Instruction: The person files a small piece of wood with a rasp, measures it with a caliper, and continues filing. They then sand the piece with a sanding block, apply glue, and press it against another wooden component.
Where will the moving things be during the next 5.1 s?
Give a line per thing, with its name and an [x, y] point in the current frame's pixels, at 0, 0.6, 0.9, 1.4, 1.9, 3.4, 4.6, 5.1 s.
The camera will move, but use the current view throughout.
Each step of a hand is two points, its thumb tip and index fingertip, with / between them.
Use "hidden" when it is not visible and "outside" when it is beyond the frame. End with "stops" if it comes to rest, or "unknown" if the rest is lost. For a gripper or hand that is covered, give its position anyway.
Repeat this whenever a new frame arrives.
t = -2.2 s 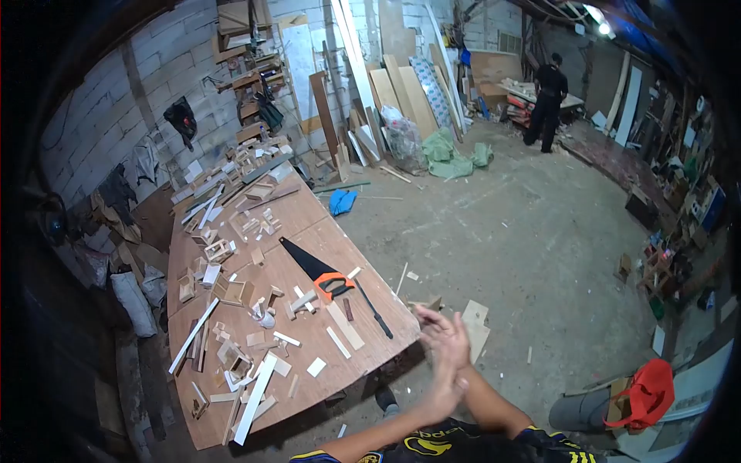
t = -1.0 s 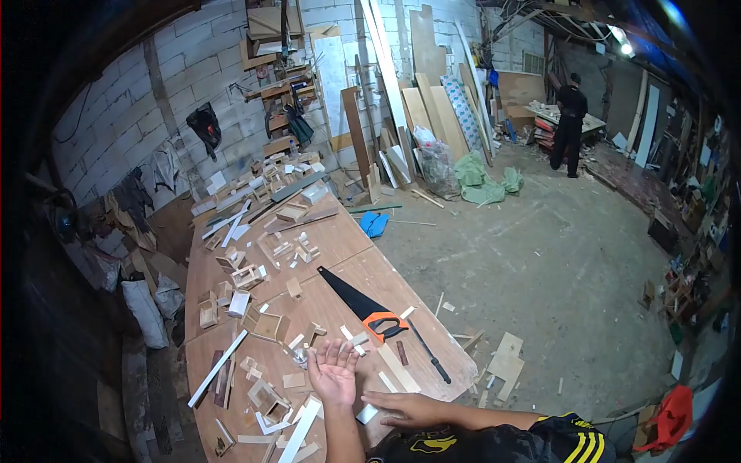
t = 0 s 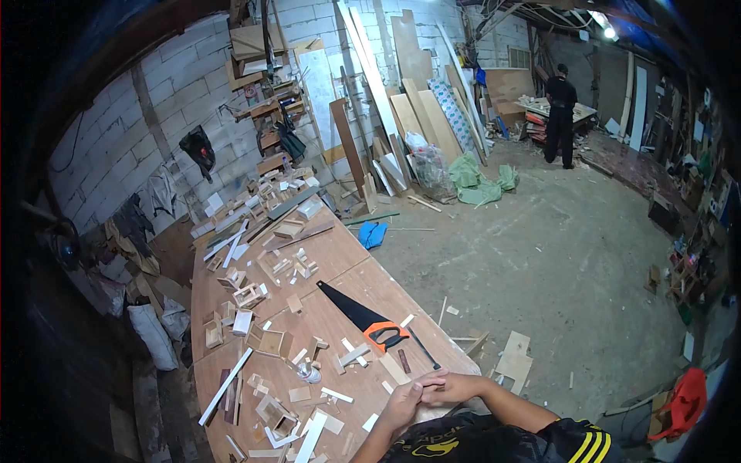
left hand: [418, 382]/[443, 382] [538, 359]/[547, 349] [549, 353]/[553, 343] [653, 343]/[659, 332] [634, 391]/[639, 384] outside [618, 382]/[618, 384] [561, 414]/[565, 410]
right hand: [423, 400]/[419, 401] [470, 442]/[435, 438] [561, 380]/[525, 379] [535, 431]/outside [590, 401]/[599, 447] [427, 434]/outside [541, 399]/[541, 440] [562, 361]/[542, 378]

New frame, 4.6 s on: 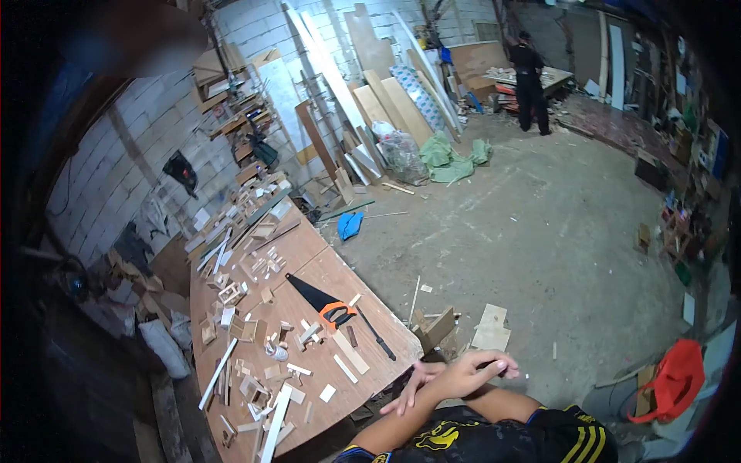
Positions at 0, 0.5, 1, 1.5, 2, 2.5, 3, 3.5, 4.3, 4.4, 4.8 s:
left hand: [504, 364]/[514, 367] [446, 390]/[460, 387] [463, 370]/[461, 365] [432, 367]/[435, 373] [397, 342]/[406, 341] [346, 368]/[354, 364] [345, 363]/[354, 358] [305, 400]/[322, 392] [416, 412]/[402, 377] [426, 395]/[406, 364] [462, 383]/[435, 348]
right hand: [413, 370]/[410, 411] [464, 333]/[436, 350] [375, 436]/[372, 421] [388, 391]/[386, 392] [343, 444]/[336, 441] [386, 363]/[380, 353] [330, 387]/[324, 376] [366, 391]/[365, 387] [399, 341]/[370, 347] [404, 339]/[377, 340] [452, 329]/[426, 302]

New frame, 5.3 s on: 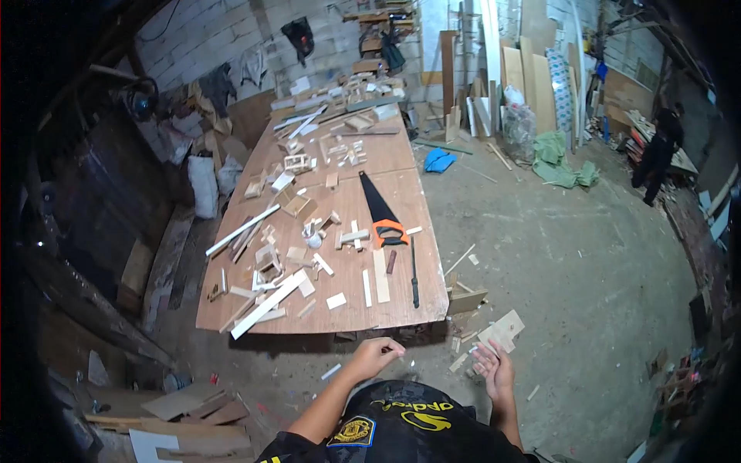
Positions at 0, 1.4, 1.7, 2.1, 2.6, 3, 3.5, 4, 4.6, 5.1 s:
left hand: [401, 353]/[401, 351] [277, 310]/[303, 293] [250, 305]/[274, 288] [254, 306]/[268, 296] [268, 326]/[276, 326] [274, 328]/[278, 335] [276, 343]/[276, 350] [272, 336]/[279, 347] [266, 326]/[277, 336] [268, 328]/[277, 338]
right hand: [502, 346]/[490, 339] [301, 299]/[301, 291] [276, 293]/[276, 287] [294, 295]/[295, 292] [315, 307]/[316, 307] [362, 313]/[366, 302] [447, 312]/[448, 326] stops

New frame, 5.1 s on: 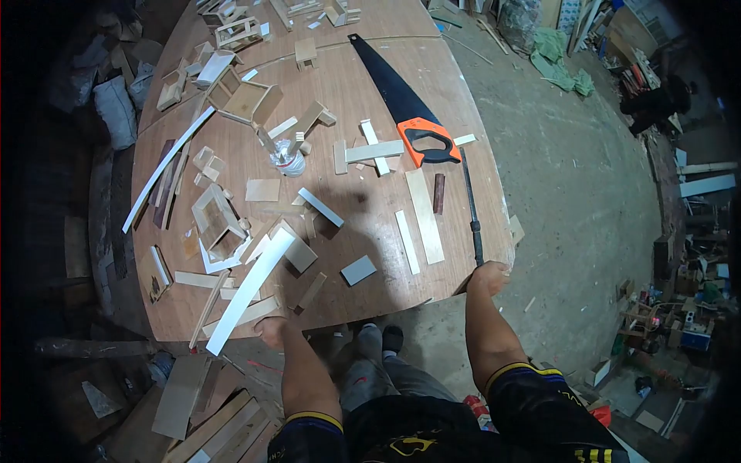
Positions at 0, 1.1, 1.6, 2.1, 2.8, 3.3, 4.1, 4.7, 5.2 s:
left hand: [254, 324]/[270, 329] [255, 328]/[267, 328] [263, 317]/[271, 328] [265, 324]/[275, 333] [263, 325]/[272, 332] [262, 325]/[271, 332] [262, 323]/[270, 334] [326, 460]/[318, 427] outside
right hand: [507, 266]/[503, 279] [507, 266]/[502, 279] [505, 267]/[505, 279] [507, 266]/[504, 278] [506, 266]/[504, 278] [505, 267]/[504, 279] [505, 267]/[502, 277] [418, 404]/[401, 417] outside

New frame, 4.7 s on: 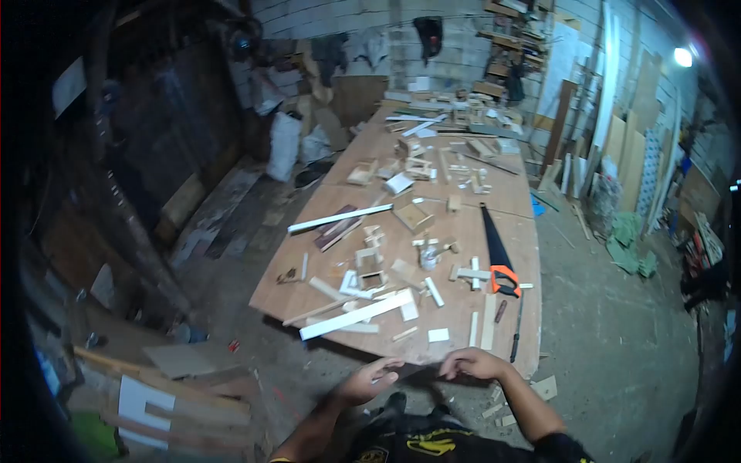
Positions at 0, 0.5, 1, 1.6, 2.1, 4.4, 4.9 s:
left hand: [393, 378]/[397, 363] outside [518, 421]/[528, 398] outside [427, 397]/[426, 380] outside [539, 431]/[548, 427]
right hand: [460, 371]/[447, 374] outside [487, 452]/[466, 457] outside [349, 444]/[337, 442] outside [503, 428]/[499, 424]

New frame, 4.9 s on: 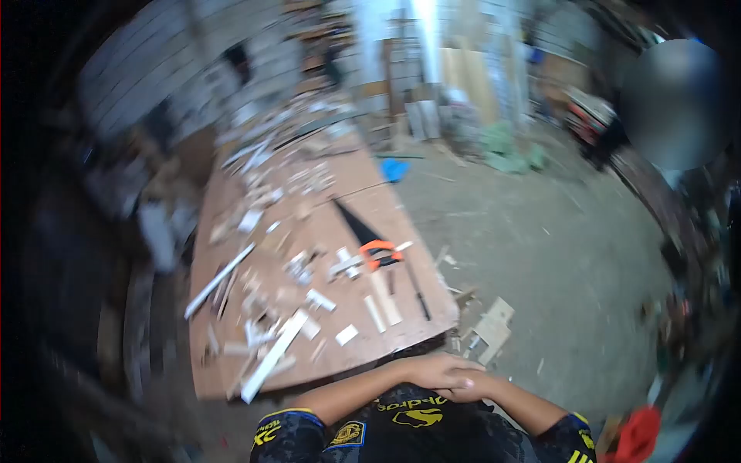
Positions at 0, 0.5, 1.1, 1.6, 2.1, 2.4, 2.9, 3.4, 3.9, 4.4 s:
longer pale wooden strip: [374, 314] [374, 314] [374, 314] [374, 314] [374, 314] [376, 313] [365, 295] [404, 299] [430, 319] [425, 326]
short pale wooden strip: [317, 350] [317, 350] [317, 350] [317, 350] [318, 346] [328, 337] [350, 290] [394, 289] [422, 306] [417, 315]
left hand: [467, 383]/[479, 372] [326, 424]/[330, 420] [362, 379]/[362, 377] [350, 350]/[349, 348] [317, 350]/[311, 345] [328, 337]/[325, 338] [351, 291]/[353, 292] [397, 294]/[396, 290] [426, 315]/[420, 305] [423, 322]/[414, 316]
right hand: [438, 393]/[434, 390] [367, 390]/[353, 384] [441, 377]/[434, 369] [423, 354]/[415, 347] [374, 324]/[378, 311] [378, 326]/[383, 319] [369, 311]/[373, 303] [406, 324]/[417, 316] [433, 345]/[443, 333] [428, 355]/[439, 342]

